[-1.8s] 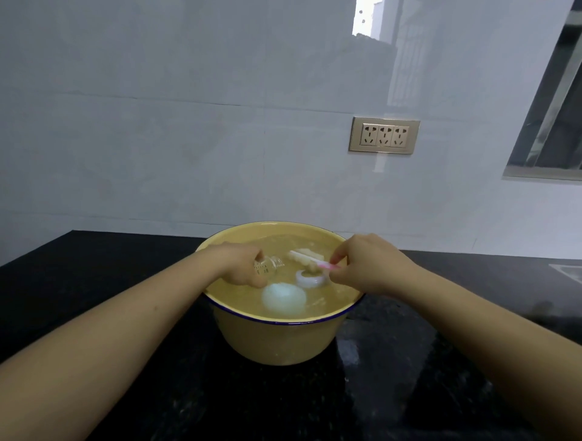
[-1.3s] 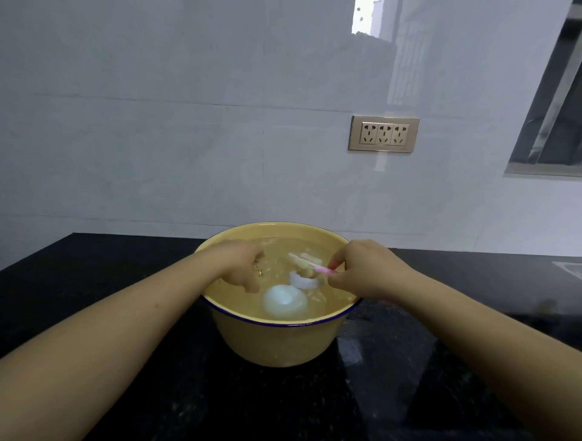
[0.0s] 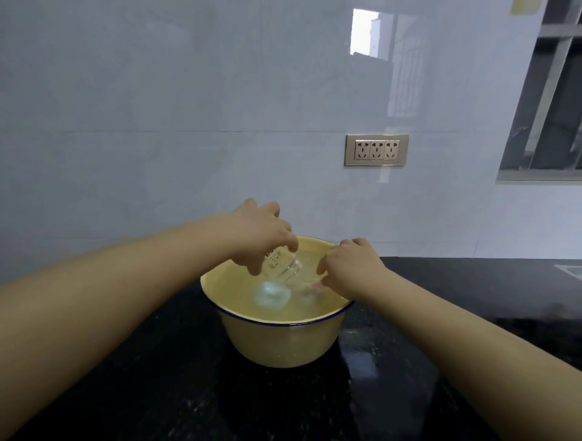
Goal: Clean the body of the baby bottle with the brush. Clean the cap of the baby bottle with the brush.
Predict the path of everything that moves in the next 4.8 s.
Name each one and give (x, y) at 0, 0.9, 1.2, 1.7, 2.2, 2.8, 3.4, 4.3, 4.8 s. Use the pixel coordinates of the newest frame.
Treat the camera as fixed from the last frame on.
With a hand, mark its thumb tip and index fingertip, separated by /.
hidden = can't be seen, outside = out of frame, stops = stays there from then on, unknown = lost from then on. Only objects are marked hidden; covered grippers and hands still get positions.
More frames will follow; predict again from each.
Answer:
clear glass baby bottle: (277, 261) (294, 250) (308, 250) (335, 282) (405, 316) (383, 354) stops
pink-handled sponge bottle brush: (319, 286) (288, 299) (288, 299) (288, 299) (288, 299) (288, 299) (288, 299) (298, 265) (313, 262)
pale mint bottle cap: (272, 294) (272, 294) (272, 294) (272, 294) (272, 294) (272, 294) (272, 294) (255, 292) (255, 300)
left hand: (259, 266)/(297, 248) (308, 263)/(279, 225) (326, 276)/(304, 224) (328, 312)/(320, 237) (297, 297)/(301, 281) (295, 304)/(299, 295) (270, 279)/(270, 277) (269, 297)/(271, 266) (261, 316)/(259, 296)
right hand: (318, 271)/(318, 267) (274, 253)/(289, 233) (285, 263)/(312, 233) (334, 300)/(332, 260) (385, 327)/(412, 300) (358, 363)/(391, 333) (312, 277)/(318, 274) (316, 258)/(306, 254) (337, 252)/(312, 247)

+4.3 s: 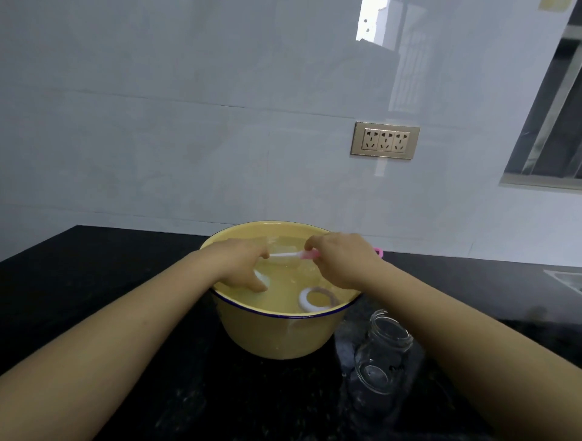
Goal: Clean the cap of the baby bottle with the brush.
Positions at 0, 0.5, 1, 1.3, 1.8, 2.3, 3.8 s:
pink-handled sponge bottle brush: (309, 255) (327, 252) (318, 259) (319, 238) (300, 234) (301, 265) (292, 272)
pale mint bottle cap: (259, 280) (257, 289) (260, 264) (264, 267) (268, 256) (260, 253) (261, 250)
left hand: (268, 285)/(270, 252) (258, 304)/(255, 283) (257, 286)/(270, 250) (259, 287)/(283, 255) (271, 279)/(281, 246) (269, 273)/(272, 241) (266, 270)/(271, 236)
right hand: (319, 247)/(307, 243) (342, 243)/(316, 236) (345, 254)/(320, 255) (336, 229)/(304, 235) (318, 233)/(301, 218) (309, 260)/(315, 272) (291, 268)/(326, 283)

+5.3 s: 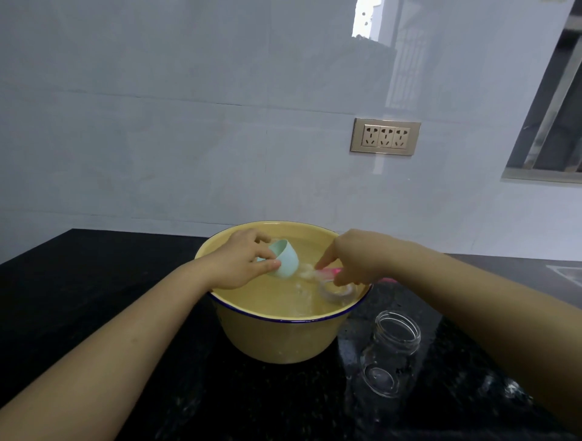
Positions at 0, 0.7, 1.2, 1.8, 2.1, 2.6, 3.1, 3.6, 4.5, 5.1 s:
pink-handled sponge bottle brush: (331, 273) (333, 238) (298, 243) (298, 234) (304, 229) (320, 248) (315, 253) (322, 255) (313, 284) (292, 292)
pale mint bottle cap: (283, 258) (276, 254) (274, 246) (276, 242) (278, 235) (276, 221) (288, 207) (283, 214) (270, 251) (284, 252)
left hand: (279, 261)/(280, 271) (271, 244)/(269, 245) (266, 231)/(275, 234) (268, 229)/(272, 228) (269, 228)/(276, 228) (256, 214)/(261, 213) (274, 223)/(278, 225) (280, 224)/(281, 228) (255, 244)/(263, 241) (267, 240)/(270, 243)
right hand: (329, 275)/(308, 260) (333, 237)/(310, 222) (298, 245)/(274, 216) (310, 241)/(282, 215) (303, 225)/(280, 205) (308, 234)/(286, 219) (290, 236)/(293, 245) (303, 244)/(292, 245) (286, 269)/(291, 239) (265, 263)/(274, 227)

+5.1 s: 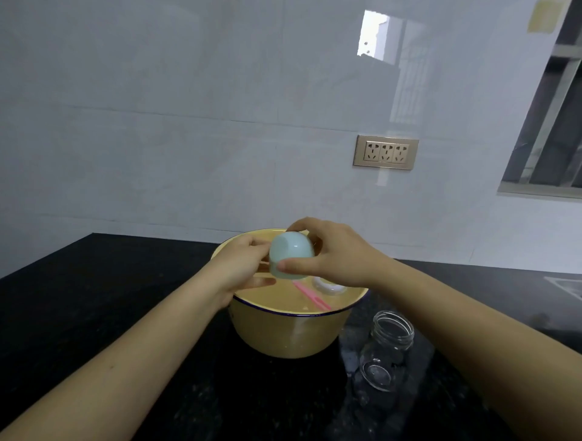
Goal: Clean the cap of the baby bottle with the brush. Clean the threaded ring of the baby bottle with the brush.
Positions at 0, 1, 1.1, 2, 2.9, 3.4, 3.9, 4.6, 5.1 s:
pink-handled sponge bottle brush: (300, 286) (300, 286) (300, 286) (300, 286) (309, 264) (328, 250) (333, 248) (326, 252) (319, 263)
pale mint bottle cap: (291, 255) (317, 346) (315, 361) (312, 382) stops
white threaded bottle ring: (329, 285) (329, 285) (329, 285) (329, 285) (329, 285) (329, 285) (334, 273) (297, 263) (282, 257)
left hand: (276, 244)/(279, 246) (335, 392)/(323, 318) (332, 409)/(320, 333) (302, 378)/(299, 356) (288, 266)/(292, 268) (315, 274)/(321, 271) (331, 288)/(324, 286) (293, 263)/(301, 244) (270, 260)/(295, 249)
right hand: (276, 263)/(284, 232) (320, 392)/(328, 317) (328, 404)/(328, 328) (349, 304)/(337, 304) (321, 261)/(311, 254) (342, 248)/(334, 241) (347, 247)/(338, 239) (347, 248)/(334, 244) (327, 262)/(326, 256)

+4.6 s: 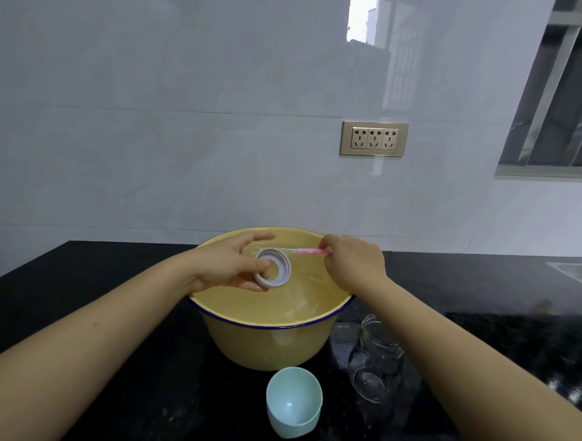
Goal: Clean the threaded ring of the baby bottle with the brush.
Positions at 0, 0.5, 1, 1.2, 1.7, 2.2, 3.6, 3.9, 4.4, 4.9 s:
pink-handled sponge bottle brush: (309, 251) (302, 264) (296, 266) (294, 267) (289, 269) (312, 246) (312, 233) (319, 224) (333, 249) (305, 283)
white threaded bottle ring: (272, 267) (256, 263) (277, 270) (273, 263) (254, 277) (253, 276) (262, 283) (261, 276) (258, 268) (255, 271)
left hand: (272, 266)/(281, 244) (247, 264)/(273, 251) (287, 248)/(284, 257) (285, 281)/(282, 250) (260, 295)/(260, 264) (261, 296)/(259, 267) (264, 293)/(263, 277) (265, 298)/(272, 259) (265, 287)/(266, 244) (261, 292)/(268, 243)
right hand: (334, 246)/(320, 241) (312, 262)/(312, 254) (274, 253)/(273, 251) (270, 252)/(270, 255) (276, 265)/(275, 251) (291, 243)/(280, 237) (255, 250)/(244, 246) (260, 246)/(237, 245) (293, 245)/(285, 247) (280, 304)/(289, 287)

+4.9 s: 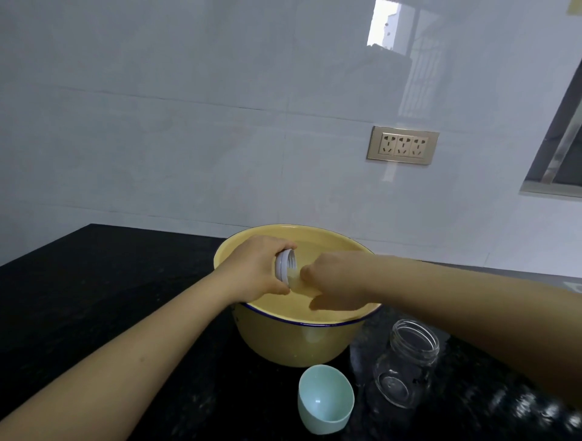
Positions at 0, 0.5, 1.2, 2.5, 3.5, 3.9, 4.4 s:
pink-handled sponge bottle brush: (341, 284) (339, 254) (352, 281) (385, 278) (363, 269) (361, 266) (347, 280)
white threaded bottle ring: (286, 267) (293, 272) (290, 260) (292, 272) (302, 241) (302, 237) (298, 213)
left hand: (291, 289)/(299, 241) (294, 290)/(305, 262) (298, 280)/(299, 231) (293, 260)/(288, 273) (297, 240)/(301, 236) (296, 238)/(298, 236) (287, 218)/(289, 214)
right hand: (311, 302)/(318, 286) (308, 251)/(312, 257) (325, 273)/(323, 287) (336, 284)/(309, 272) (309, 211)/(296, 199) (309, 207)/(297, 197) (316, 238)/(304, 244)

